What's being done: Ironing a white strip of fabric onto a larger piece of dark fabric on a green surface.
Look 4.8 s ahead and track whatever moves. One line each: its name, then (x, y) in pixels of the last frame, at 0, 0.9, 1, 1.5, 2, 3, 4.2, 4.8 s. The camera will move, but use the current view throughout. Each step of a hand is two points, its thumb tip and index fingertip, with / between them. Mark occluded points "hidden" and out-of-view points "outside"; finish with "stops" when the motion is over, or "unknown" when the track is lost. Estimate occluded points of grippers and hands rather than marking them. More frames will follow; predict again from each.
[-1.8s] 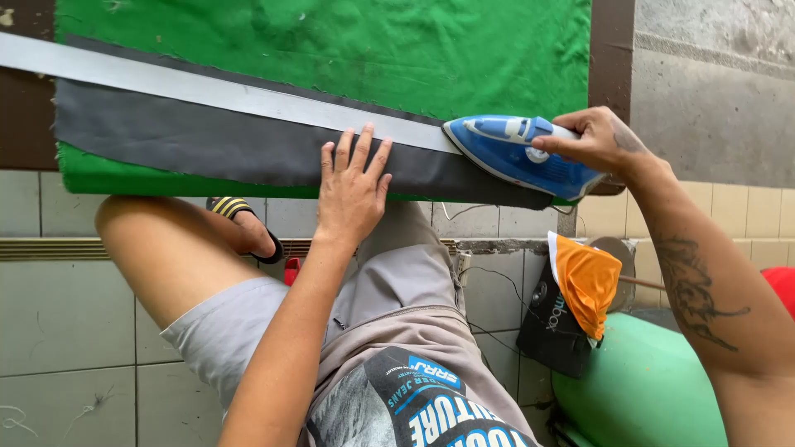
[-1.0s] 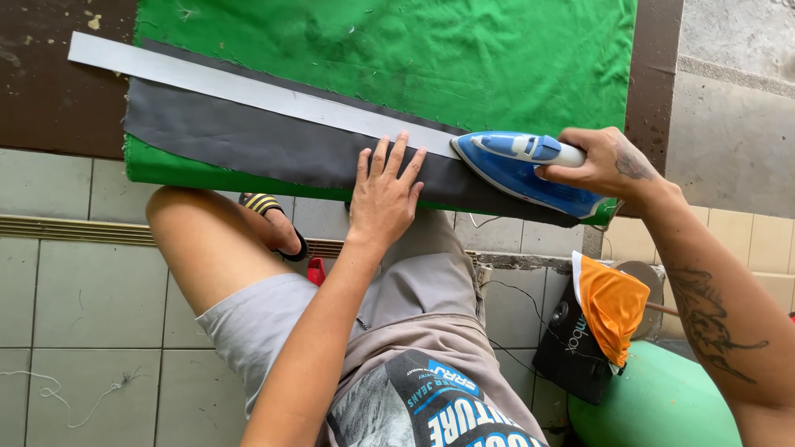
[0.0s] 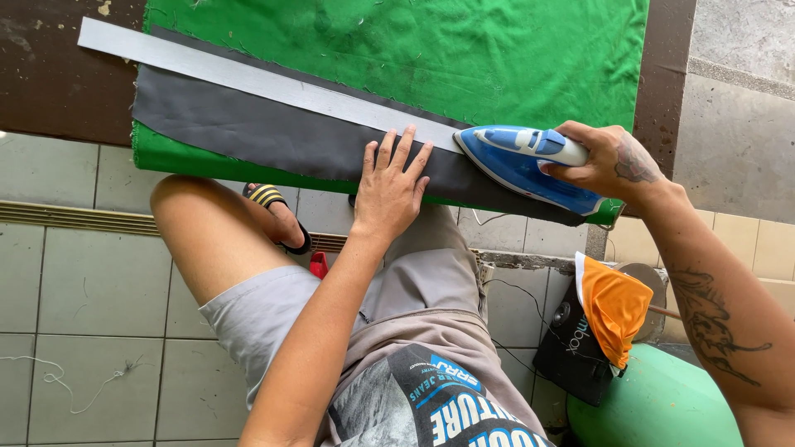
blue and white iron: (532, 163) (507, 157) (503, 156) (494, 153) (484, 147) (455, 143) (408, 128) (391, 124)
left hand: (426, 178)/(431, 143) (388, 170)/(382, 136) (387, 170)/(381, 136) (378, 166)/(370, 132) (376, 165)/(370, 131) (269, 109)/(240, 80) (249, 108)/(226, 78) (250, 109)/(225, 78)
right hand: (545, 170)/(556, 152) (519, 161)/(535, 149) (516, 160)/(529, 147) (505, 158)/(520, 145) (494, 152)/(505, 136) (467, 146)/(482, 129) (419, 130)/(435, 113) (401, 123)/(420, 110)

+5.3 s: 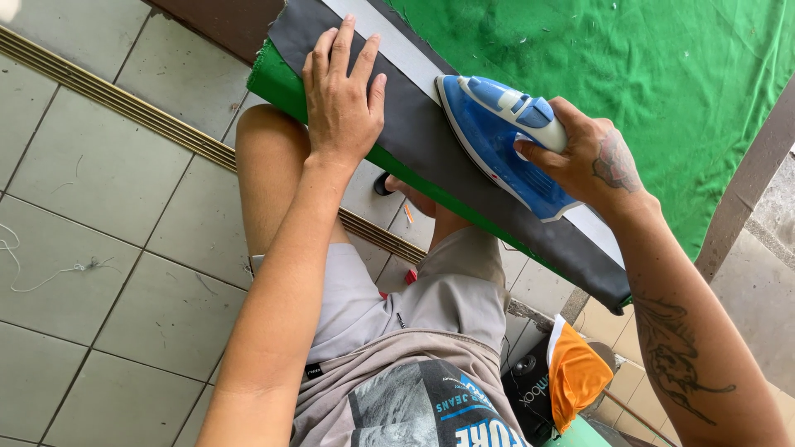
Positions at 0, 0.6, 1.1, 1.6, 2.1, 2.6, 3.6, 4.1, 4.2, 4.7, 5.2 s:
blue and white iron: (507, 142) (484, 121) (463, 101) (445, 81) (434, 67) (422, 51) outside (518, 138) (514, 142) (457, 91) (394, 40)
left hand: (382, 75)/(378, 36) (380, 75)/(373, 34) (377, 70)/(370, 32) (330, 54)/(316, 26) (283, 45)/(274, 17) (286, 48)/(274, 15) (276, 45)/(269, 17) (288, 44)/(264, 16) (290, 44)/(266, 17) (287, 37)/(271, 16) (273, 26)/(272, 18)
right hand: (520, 145)/(551, 143) (494, 122)/(522, 116) (473, 101)/(503, 92) (455, 82)/(485, 62) (440, 70)/(476, 58) (427, 55)/(460, 40) outside (527, 147)/(544, 147) (524, 150)/(550, 156) (467, 96)/(482, 100) (403, 40)/(415, 44)

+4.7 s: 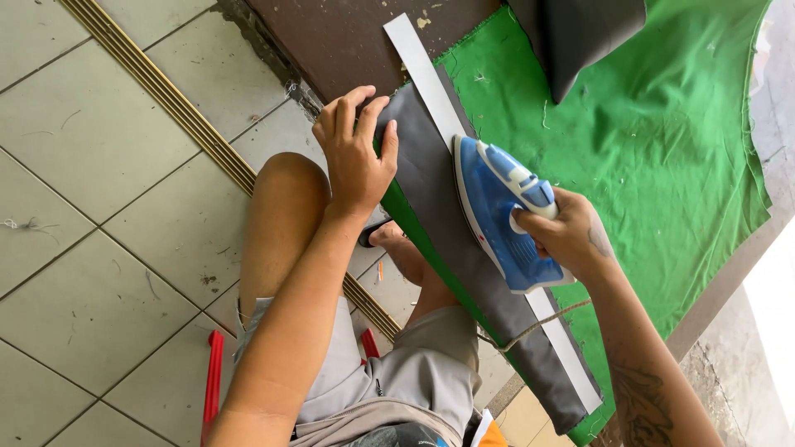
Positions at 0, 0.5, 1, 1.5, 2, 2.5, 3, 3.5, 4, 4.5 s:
blue and white iron: (509, 211) (479, 157) (465, 142) (462, 138) (464, 127) (466, 133) (474, 151) (472, 146) (475, 115) (473, 171)
left hand: (392, 120)/(388, 101) (385, 109)/(388, 102) (384, 105)/(385, 104) (381, 108)/(385, 104) (382, 108)/(387, 103) (390, 109)/(380, 118) (406, 110)/(392, 93) (399, 99)/(396, 105) (401, 104)/(401, 104) (409, 112)/(399, 103)
right hand: (517, 219)/(529, 227) (487, 161)/(495, 167) (469, 140)/(474, 148) (470, 135)/(487, 148) (466, 121)/(485, 136) (466, 122)/(484, 143) (474, 138)/(492, 156) (475, 139)/(490, 153) (479, 105)/(491, 119) (479, 170)/(481, 174)

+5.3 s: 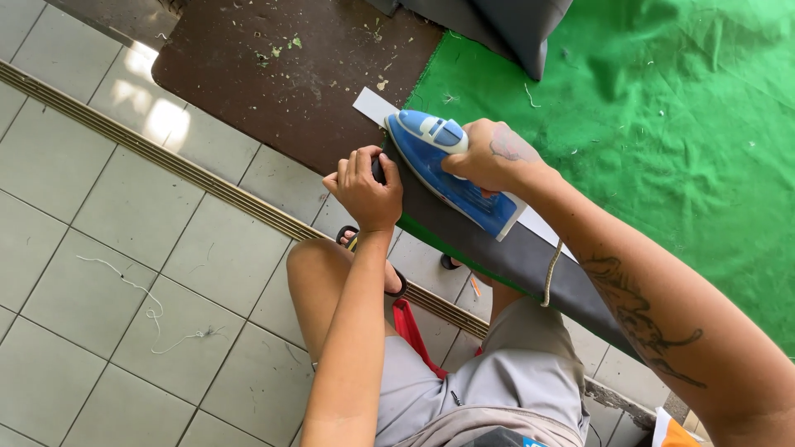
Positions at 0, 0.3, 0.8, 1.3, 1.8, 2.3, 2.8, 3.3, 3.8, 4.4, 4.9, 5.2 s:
blue and white iron: (448, 170) (460, 184) (453, 161) (482, 170) (512, 208) (566, 249) (608, 285) (572, 243) (583, 256) (611, 283) (561, 236) (631, 247)
long dark grey fabric piece: (484, 248) (484, 248) (484, 248) (484, 248) (484, 248) (507, 258) (513, 257) (512, 257) (514, 262) (526, 266) (505, 257) (513, 266)
white fabric strip: (534, 223) (534, 223) (534, 223) (534, 223) (534, 223) (478, 182) (511, 204) (492, 188) (505, 195) (534, 215) (477, 182) (518, 213)
left hand: (382, 157)/(380, 154) (383, 156)/(381, 154) (383, 155)/(382, 153) (383, 156)/(382, 153) (394, 158)/(382, 153) (404, 152)/(398, 147) (430, 139)/(423, 137) (435, 134)/(424, 141) (457, 147)/(452, 145) (489, 162)/(481, 163) (441, 150)/(418, 124) (457, 202)/(451, 178)
right hand: (444, 166)/(459, 166) (460, 186)/(471, 184) (452, 160)/(457, 161) (485, 167)/(489, 170) (514, 211)/(525, 214) (565, 256)/(579, 259) (622, 293)/(627, 299) (586, 252)/(589, 255) (598, 267)/(605, 269) (628, 298)/(638, 301) (566, 242)/(573, 243) (633, 252)/(636, 246)

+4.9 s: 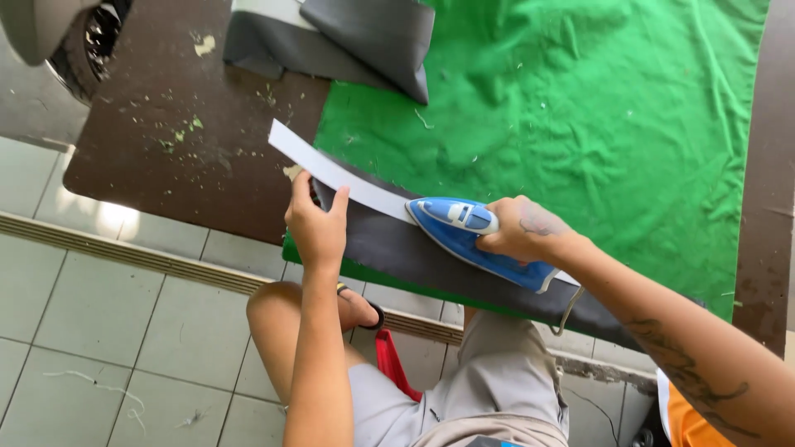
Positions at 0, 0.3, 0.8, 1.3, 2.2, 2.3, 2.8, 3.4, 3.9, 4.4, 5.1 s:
blue and white iron: (475, 238) (533, 234) (757, 347) (701, 332) (719, 332) (756, 345) (716, 339) (661, 312) (642, 301) stops
long dark grey fabric piece: (450, 267) (477, 276) stops
white fabric strip: (395, 206) (445, 227) stops
left hand: (344, 188)/(315, 170) (370, 232)/(354, 212) (501, 259)/(512, 236) (494, 257)/(503, 235) (508, 251)/(508, 242) (508, 251)/(509, 241) (504, 250)/(508, 241) (503, 249)/(507, 239) (501, 249)/(504, 238) stops
right hand: (479, 243)/(488, 242) (533, 238)/(538, 232) (757, 350)/(769, 363) (713, 349)/(748, 359) (731, 345)/(742, 343) (771, 354)/(792, 368) (725, 355)/(766, 369) (668, 327)/(705, 335) (647, 313)/(681, 323) (647, 317)/(684, 327) (645, 317)/(669, 321)

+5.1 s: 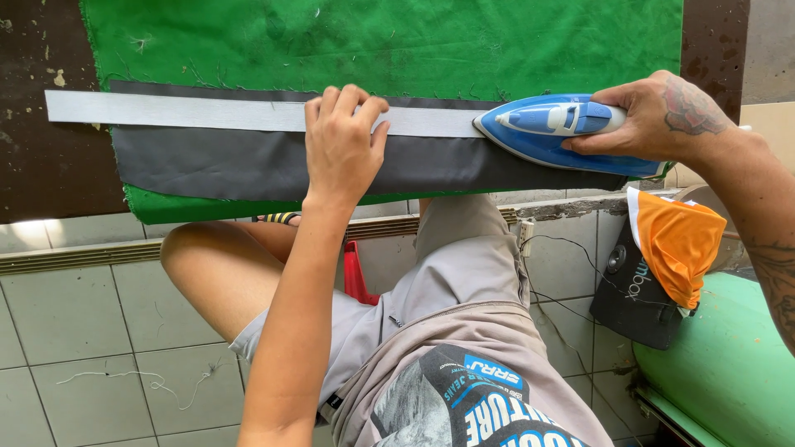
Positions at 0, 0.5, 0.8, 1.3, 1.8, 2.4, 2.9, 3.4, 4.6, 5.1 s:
blue and white iron: (565, 132) (558, 129) (558, 129) (545, 125) (538, 124) (527, 133) (535, 131) (533, 129) (519, 132) (514, 123)
left hand: (383, 121)/(383, 112) (380, 148)/(377, 124) (381, 153)/(379, 125) (382, 157)/(380, 126) (403, 173)/(408, 151) (596, 218)/(603, 181) (619, 203)/(610, 188) (672, 233)/(642, 242) (328, 168)/(335, 149) (348, 144)/(338, 110)
right hand: (570, 147)/(599, 142) (563, 143)/(599, 140) (556, 140)/(594, 141) (542, 137)/(569, 134) (535, 134)/(564, 130) (531, 139)/(560, 128) (532, 136)/(559, 128) (525, 128)/(549, 131) (537, 131)/(574, 119) (523, 127)/(569, 118)

